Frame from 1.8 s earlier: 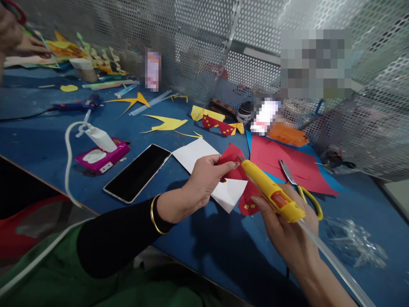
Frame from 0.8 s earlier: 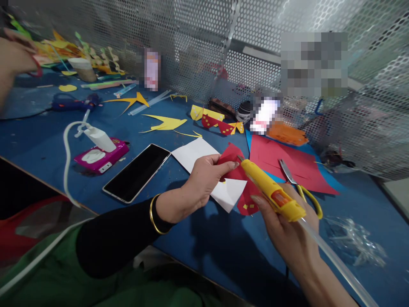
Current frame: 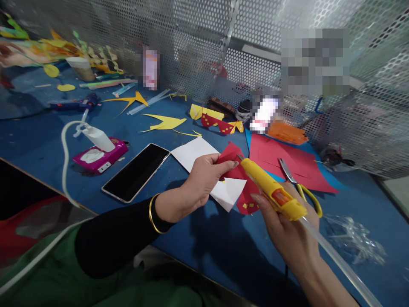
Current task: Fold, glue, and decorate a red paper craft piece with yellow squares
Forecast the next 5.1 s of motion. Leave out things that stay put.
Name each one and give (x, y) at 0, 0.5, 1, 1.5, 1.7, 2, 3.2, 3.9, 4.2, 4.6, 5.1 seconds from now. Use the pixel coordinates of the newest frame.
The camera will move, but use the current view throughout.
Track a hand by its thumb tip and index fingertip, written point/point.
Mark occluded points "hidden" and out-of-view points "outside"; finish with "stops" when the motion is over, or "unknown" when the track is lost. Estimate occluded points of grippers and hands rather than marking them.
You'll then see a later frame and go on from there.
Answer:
red paper cutout: (240, 172) (240, 173) (240, 171) (240, 171) (244, 171) (244, 170) (242, 166) (233, 149) (229, 140) (229, 138) (230, 141)
yellow hot glue gun: (274, 190) (274, 190) (271, 191) (271, 191) (283, 191) (286, 193) (404, 236) (363, 228) (365, 233) (373, 243) (373, 243)
left hand: (239, 162)/(237, 163) (240, 162)/(237, 164) (239, 160)/(237, 162) (239, 161)/(236, 163) (238, 161)/(235, 163) (239, 162)/(235, 164) (231, 153)/(226, 149) (221, 139)/(213, 138) (214, 131)/(207, 132) (212, 129)/(205, 130) (214, 131)/(209, 133)
right hand: (254, 193)/(261, 192) (254, 194)/(261, 192) (252, 195)/(261, 193) (253, 194)/(261, 192) (258, 194)/(266, 191) (259, 195)/(262, 193) (375, 234)/(378, 234) (359, 233)/(371, 254) (365, 234)/(382, 256) (244, 182)/(243, 181) (232, 175)/(232, 174)

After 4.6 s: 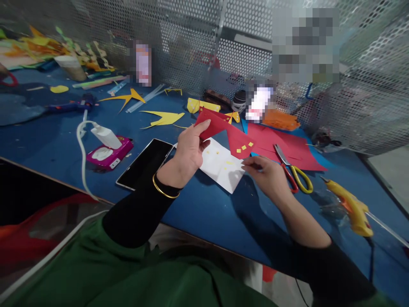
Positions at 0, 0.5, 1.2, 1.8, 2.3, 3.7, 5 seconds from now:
red paper cutout: (228, 127) (229, 130) (228, 129) (228, 130) (229, 130) (243, 159) (246, 163)
left hand: (211, 120)/(205, 121) (214, 121)/(209, 124) (213, 121)/(207, 123) (215, 122)/(208, 125) (215, 122)/(208, 125) (243, 153)/(242, 153) (242, 154)/(242, 154)
right hand: (243, 167)/(242, 166) (232, 162)/(231, 162) (230, 160)/(230, 161) (226, 161)/(225, 160) (233, 159)/(232, 157) (251, 154)/(247, 156) (251, 153)/(249, 159)

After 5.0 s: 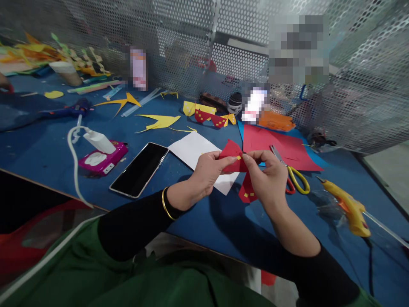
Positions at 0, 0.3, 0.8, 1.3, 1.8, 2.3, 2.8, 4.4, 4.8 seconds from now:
red paper cutout: (241, 165) (241, 166) (240, 167) (242, 166) (246, 167) (245, 172) (251, 170) (251, 147) (252, 144)
small yellow paper square: (239, 158) (239, 157) (240, 157) (241, 156) (240, 155) (242, 158) (249, 156) (229, 138) (228, 137)
left hand: (237, 156)/(238, 157) (237, 157)/(237, 158) (237, 158)/(237, 158) (239, 161)/(240, 160) (240, 161)/(241, 160) (240, 164)/(241, 163) (241, 164)/(242, 155) (232, 154)/(229, 154) (232, 153)/(229, 152)
right hand: (245, 155)/(245, 161) (242, 156)/(243, 163) (242, 158)/(242, 163) (245, 155)/(244, 161) (251, 153)/(251, 155) (244, 158)/(247, 151) (250, 155)/(254, 148) unknown

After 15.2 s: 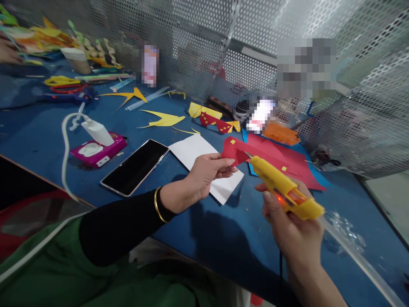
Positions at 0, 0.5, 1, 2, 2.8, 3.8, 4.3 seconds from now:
red paper cutout: (253, 151) (251, 145) (249, 140) (230, 124) (235, 133) stops
yellow hot glue gun: (285, 188) (346, 207) (354, 221) (352, 226) stops
small yellow paper square: (233, 142) (228, 136) (226, 132) (206, 119) (214, 128) stops
left hand: (235, 160)/(233, 161) (231, 155)/(229, 154) (228, 150)/(226, 149) (213, 135)/(211, 136) (219, 143)/(217, 144) stops
right hand: (262, 190)/(266, 184) (335, 220)/(327, 212) (344, 225)/(350, 231) (232, 173)/(228, 174) (222, 177)/(219, 179) (223, 177)/(219, 177) (227, 174)/(223, 175)

